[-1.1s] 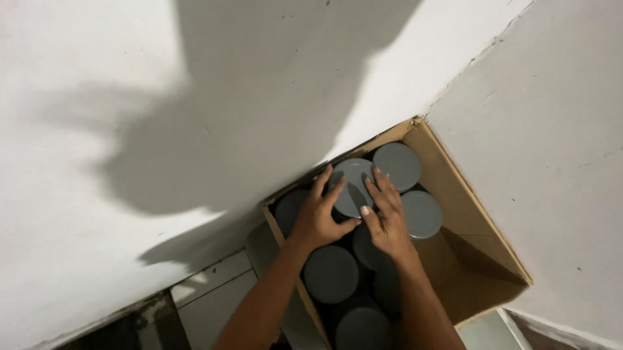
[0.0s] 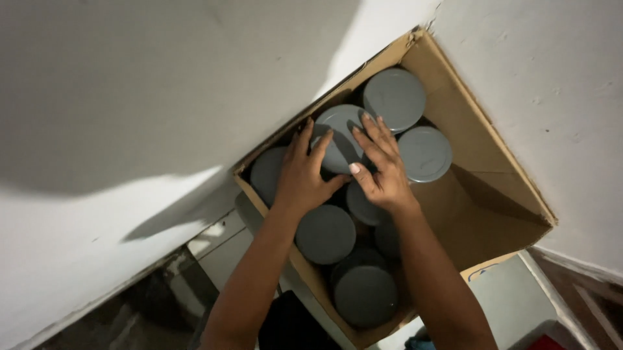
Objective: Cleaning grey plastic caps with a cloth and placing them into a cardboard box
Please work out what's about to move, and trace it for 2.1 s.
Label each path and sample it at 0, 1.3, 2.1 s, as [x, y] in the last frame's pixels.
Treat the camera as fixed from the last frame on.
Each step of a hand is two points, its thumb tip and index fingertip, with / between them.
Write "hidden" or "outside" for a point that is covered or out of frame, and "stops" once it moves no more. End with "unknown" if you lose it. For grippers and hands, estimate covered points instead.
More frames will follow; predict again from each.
left hand: [348, 178]/[330, 131] [342, 179]/[321, 138] [339, 175]/[325, 144]
right hand: [350, 165]/[354, 131] [345, 159]/[355, 126] [345, 154]/[351, 130]

